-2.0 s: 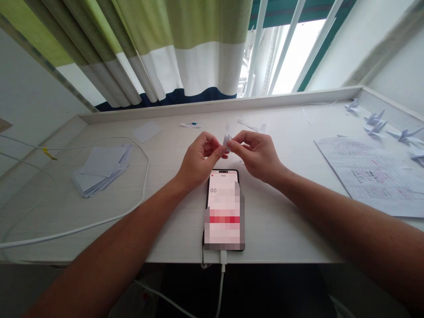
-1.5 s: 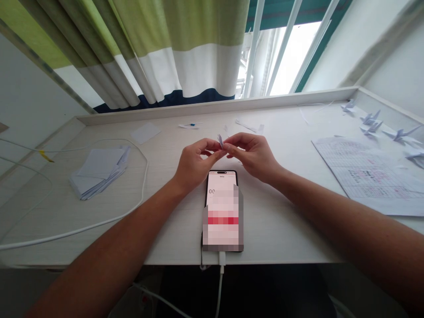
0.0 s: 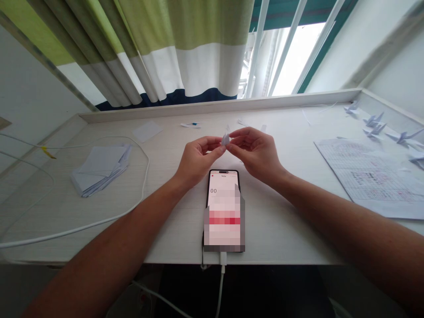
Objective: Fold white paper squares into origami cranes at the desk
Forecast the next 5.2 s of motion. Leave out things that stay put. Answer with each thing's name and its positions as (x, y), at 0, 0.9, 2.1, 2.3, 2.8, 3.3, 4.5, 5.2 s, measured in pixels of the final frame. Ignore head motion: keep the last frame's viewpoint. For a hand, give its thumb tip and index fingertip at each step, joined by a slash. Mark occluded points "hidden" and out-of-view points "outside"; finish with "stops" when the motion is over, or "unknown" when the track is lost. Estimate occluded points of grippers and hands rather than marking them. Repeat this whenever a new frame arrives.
small white origami crane: (226, 140) (226, 144) (227, 148) (228, 149) (228, 151) (235, 156) (226, 148) (224, 150)
left hand: (232, 148)/(226, 141) (235, 149)/(230, 151) (233, 151)/(232, 152) (232, 153)/(233, 153) (235, 159)/(228, 152) (234, 162)/(238, 146) (226, 142)/(226, 141) (225, 139)/(222, 143)
right hand: (224, 145)/(230, 139) (227, 143)/(227, 143) (230, 152)/(222, 145) (231, 149)/(222, 139) (229, 144)/(228, 148) (230, 149)/(233, 155) (223, 151)/(227, 155) (222, 150)/(227, 155)

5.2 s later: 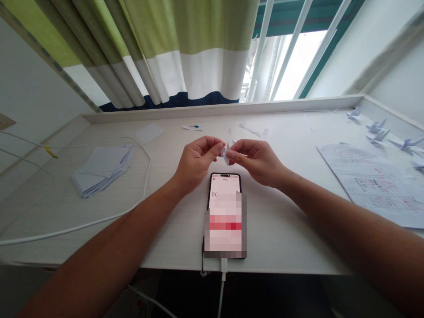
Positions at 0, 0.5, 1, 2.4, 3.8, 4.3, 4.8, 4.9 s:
small white origami crane: (226, 154) (227, 153) (228, 163) (229, 166) (229, 153) stops
left hand: (227, 143)/(224, 146) (224, 145)/(227, 140) (227, 157)/(229, 148) (228, 161)/(228, 155) (228, 154)/(219, 136) (218, 144)/(221, 137) (227, 152)/(224, 152) (226, 151)/(223, 151)
right hand: (224, 154)/(228, 159) (224, 156)/(229, 159) (229, 168)/(232, 168) (231, 173)/(231, 171) (226, 158)/(231, 156) stops

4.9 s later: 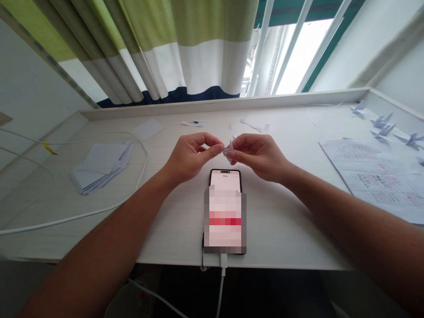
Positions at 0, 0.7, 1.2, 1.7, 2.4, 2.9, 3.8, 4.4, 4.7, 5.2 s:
small white origami crane: (228, 151) (227, 152) (229, 149) (230, 146) (231, 152) (242, 134) hidden outside outside hidden
left hand: (226, 147)/(223, 147) (225, 147)/(224, 151) (212, 136)/(218, 144) (224, 142)/(226, 141) (231, 148)/(228, 151) (239, 134)/(235, 140) outside outside outside/(414, 166) (208, 101)/(213, 115)
right hand: (225, 155)/(230, 155) (225, 156)/(229, 155) (227, 150)/(231, 150) (229, 149)/(233, 148) (231, 141)/(233, 147) (242, 125)/(241, 135) unknown

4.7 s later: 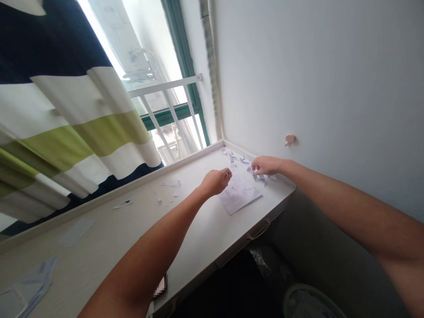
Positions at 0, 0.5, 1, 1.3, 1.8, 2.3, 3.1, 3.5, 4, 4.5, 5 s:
white paper sheet: (23, 293) (23, 293) (23, 293) (23, 293) outside (38, 235) (162, 194) stops
left hand: (230, 174)/(230, 180) (111, 201)/(119, 205) outside outside outside outside (147, 199)/(149, 199) (150, 204)/(152, 202) (152, 204)/(153, 203) (148, 202)/(151, 203) (146, 202)/(148, 202)
right hand: (259, 172)/(255, 173) (189, 185)/(189, 186) outside/(3, 315) (16, 312)/(9, 315) outside outside/(5, 234) (158, 190)/(163, 189) (158, 195)/(166, 192) (160, 194)/(168, 190) (160, 193)/(167, 190) (163, 192)/(164, 183)

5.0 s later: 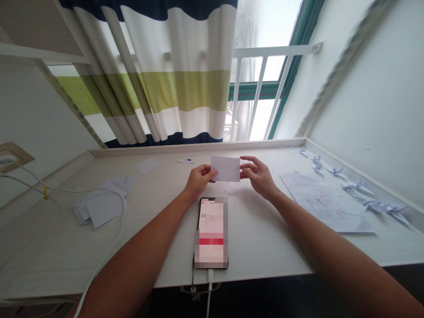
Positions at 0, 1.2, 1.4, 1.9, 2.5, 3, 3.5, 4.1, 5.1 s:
white paper sheet: (225, 169) (224, 168) (226, 169) (228, 168) (228, 172) (227, 172) (229, 175) stops
right hand: (239, 167)/(239, 159) (239, 165)/(238, 157) (236, 169)/(237, 168) (239, 166)/(238, 163) (236, 168)/(239, 172) (237, 168)/(238, 170) (236, 169)/(238, 169) (236, 168)/(235, 165) (232, 172)/(230, 168)

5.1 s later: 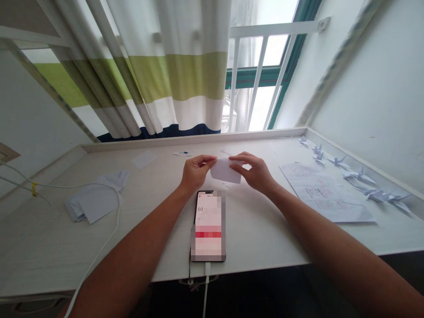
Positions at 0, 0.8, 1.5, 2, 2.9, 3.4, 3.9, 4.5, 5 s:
white paper sheet: (226, 170) (225, 172) (226, 175) (226, 176) (226, 175) (228, 177) (227, 153) (217, 170) (213, 167)
left hand: (217, 159)/(216, 158) (222, 165)/(221, 164) (224, 166)/(222, 163) (223, 164)/(221, 166) (226, 165)/(220, 163) (228, 169)/(223, 168) (229, 173)/(231, 170) (225, 162)/(212, 146) (220, 156)/(208, 146)
right hand: (230, 163)/(227, 159) (230, 163)/(229, 165) (228, 164)/(228, 165) (228, 162)/(230, 169) (229, 162)/(231, 167) (228, 165)/(227, 168) (231, 158)/(227, 163) (220, 172)/(223, 173) (221, 172)/(222, 178)

